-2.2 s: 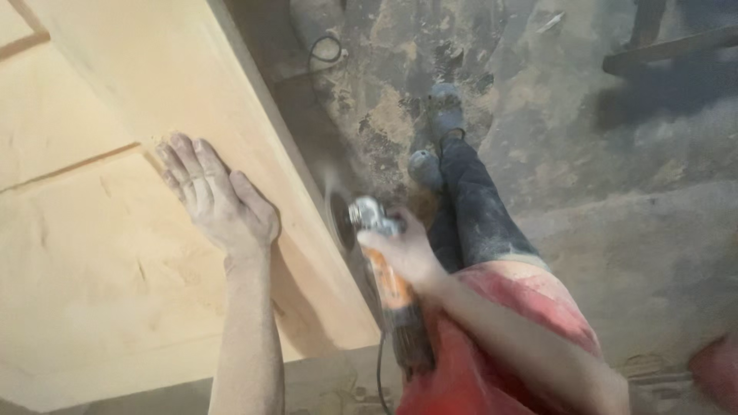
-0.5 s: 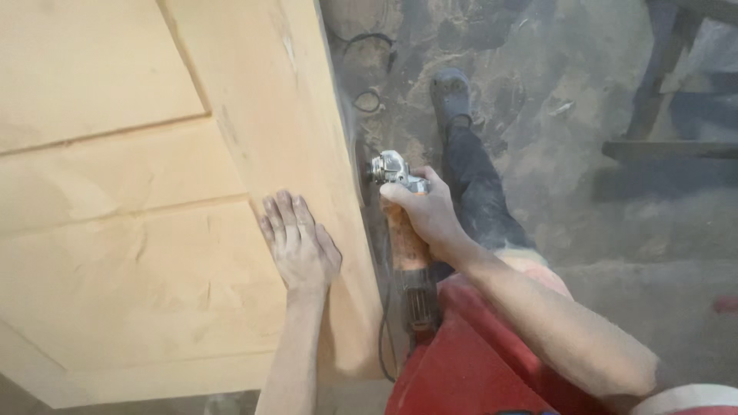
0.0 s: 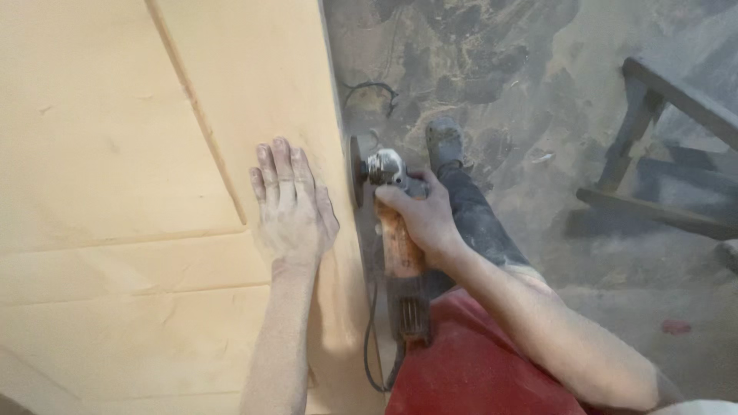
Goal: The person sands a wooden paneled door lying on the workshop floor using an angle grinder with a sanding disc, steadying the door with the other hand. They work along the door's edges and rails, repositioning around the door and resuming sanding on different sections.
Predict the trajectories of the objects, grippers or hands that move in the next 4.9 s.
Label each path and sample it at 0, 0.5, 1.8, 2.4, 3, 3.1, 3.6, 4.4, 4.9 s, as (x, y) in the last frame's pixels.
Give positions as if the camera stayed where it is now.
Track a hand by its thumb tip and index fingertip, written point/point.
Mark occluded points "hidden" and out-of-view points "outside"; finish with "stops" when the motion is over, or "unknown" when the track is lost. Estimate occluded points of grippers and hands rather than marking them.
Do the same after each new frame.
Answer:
orange angle grinder: (399, 240) (387, 141) (386, 195) (404, 324) (398, 198) (393, 175) (407, 336) (403, 217) (391, 90)
left hand: (318, 185)/(293, 148) (312, 191)/(290, 154) (301, 186)/(280, 150) (298, 177)/(277, 139) (308, 177)/(288, 141) (306, 178)/(289, 141) (300, 174)/(281, 135) (315, 181)/(297, 145) (266, 20)/outside
right hand: (382, 191)/(396, 177) (368, 82)/(387, 73) (366, 138)/(380, 131) (381, 280)/(390, 267) (372, 147)/(386, 133) (373, 126)/(393, 110) (386, 286)/(395, 271) (380, 160)/(392, 149) (364, 13)/(384, 15)

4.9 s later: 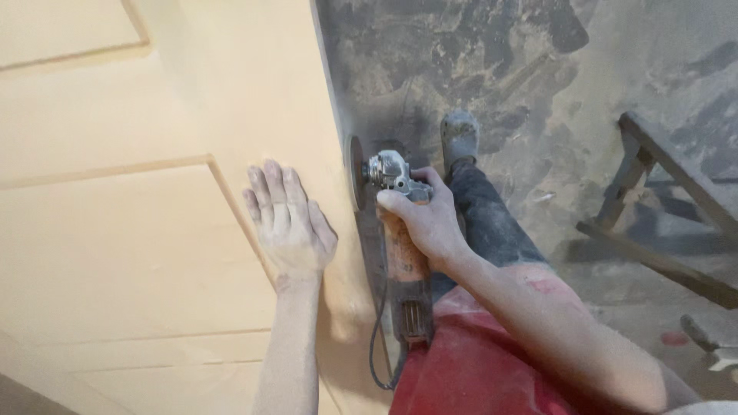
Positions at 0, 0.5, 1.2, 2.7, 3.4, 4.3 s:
orange angle grinder: (402, 243) (388, 152) (397, 268) (394, 189) (414, 363) (402, 258)
left hand: (309, 198)/(286, 165) (302, 203)/(277, 169) (296, 195)/(271, 160) (302, 202)/(278, 169) (292, 196)/(268, 159) (297, 200)/(273, 165)
right hand: (381, 192)/(396, 176) (366, 104)/(385, 88) (374, 229)/(392, 211) (373, 144)/(390, 126) (390, 313)/(401, 297) (376, 210)/(394, 190)

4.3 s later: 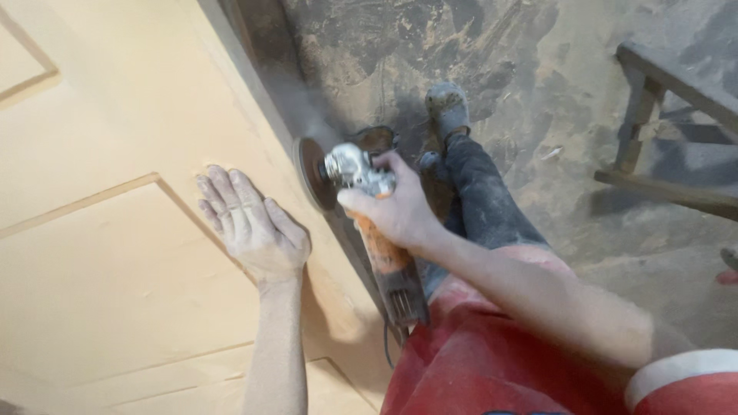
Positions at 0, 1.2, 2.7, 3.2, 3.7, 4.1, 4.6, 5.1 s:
orange angle grinder: (382, 239) (384, 251) (357, 216) (369, 238) (308, 87) (350, 185) (357, 213) (318, 91)
left hand: (264, 200)/(231, 170) (265, 203)/(235, 175) outside outside outside outside outside outside
right hand: (343, 195)/(362, 172) (351, 203)/(367, 189) (313, 163)/(334, 144) (332, 180)/(354, 164) (249, 13)/(281, 7) (293, 130)/(318, 111) (312, 153)/(338, 135) (258, 12)/(294, 7)

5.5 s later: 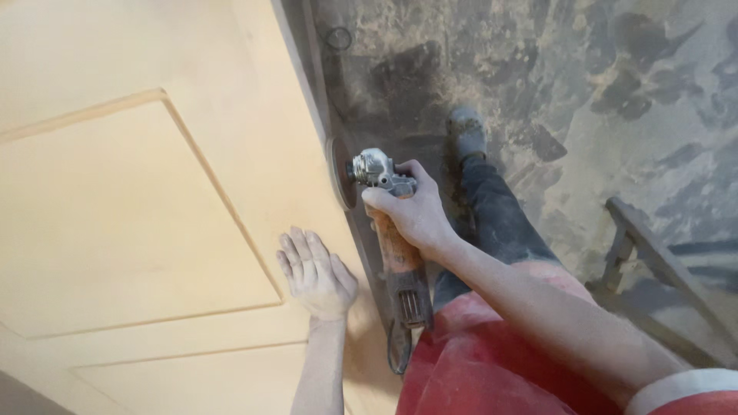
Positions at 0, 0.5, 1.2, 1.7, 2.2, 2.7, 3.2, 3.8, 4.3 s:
orange angle grinder: (395, 240) (375, 149) (417, 347) (391, 213) (386, 178) (421, 356) (412, 297) (401, 250) (423, 354)
right hand: (369, 195)/(384, 180) (340, 94)/(362, 74) (393, 298)/(405, 285) (362, 155)/(378, 144) (350, 121)/(369, 108) (396, 304)/(406, 289) (388, 250)/(400, 235) (377, 210)/(392, 189) (404, 312)/(415, 301)

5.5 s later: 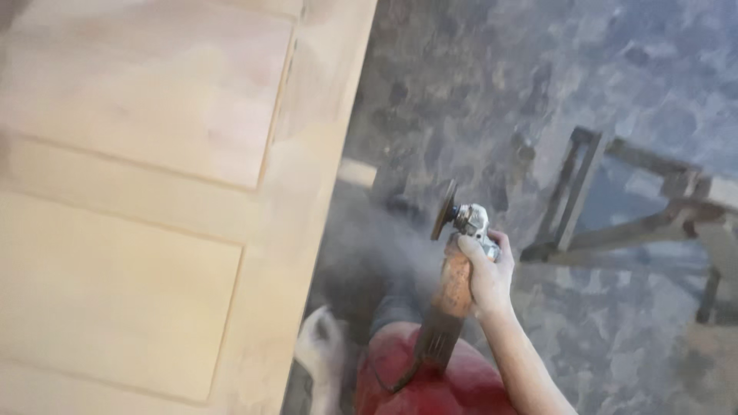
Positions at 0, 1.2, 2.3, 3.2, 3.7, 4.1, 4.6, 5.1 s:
orange angle grinder: (454, 282) (554, 30) (478, 18) (352, 362) (264, 355) (265, 328) (284, 275) (273, 301)
wooden paneled door: (115, 254) (179, 266) (49, 215) stops
left hand: (327, 310)/(325, 305) (307, 112)/(303, 107) (340, 77)/(344, 93) (248, 234)/(242, 202) (230, 228)/(234, 201) (240, 232)/(244, 206) (232, 247)/(234, 222) (232, 243)/(235, 218)
right hand: (464, 238)/(477, 228) outside outside (370, 315)/(368, 314) (274, 312)/(289, 306) (271, 277)/(288, 277) (289, 233)/(305, 236) (275, 258)/(292, 257)

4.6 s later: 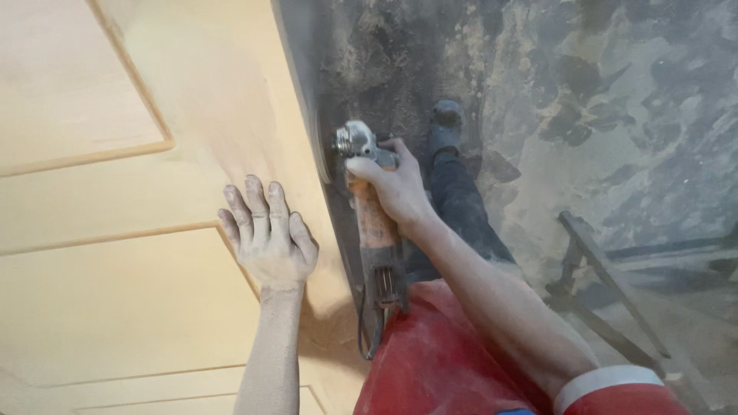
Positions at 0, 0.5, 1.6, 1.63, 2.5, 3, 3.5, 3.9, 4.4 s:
orange angle grinder: (374, 216) (381, 253) (369, 178) (368, 171) (384, 285) (381, 220) (358, 85) outside (365, 180)
left hand: (291, 213)/(271, 181) (288, 208)/(269, 177) (296, 217)/(279, 189) (295, 217)/(279, 189) (286, 210)/(268, 179) (255, 42)/outside outside outside outside
right hand: (350, 163)/(368, 148) (354, 207)/(368, 186) (343, 117)/(358, 112) (341, 108)/(357, 104) (356, 229)/(369, 214) (353, 153)/(369, 144) outside/(350, 6) outside (332, 92)/(352, 96)

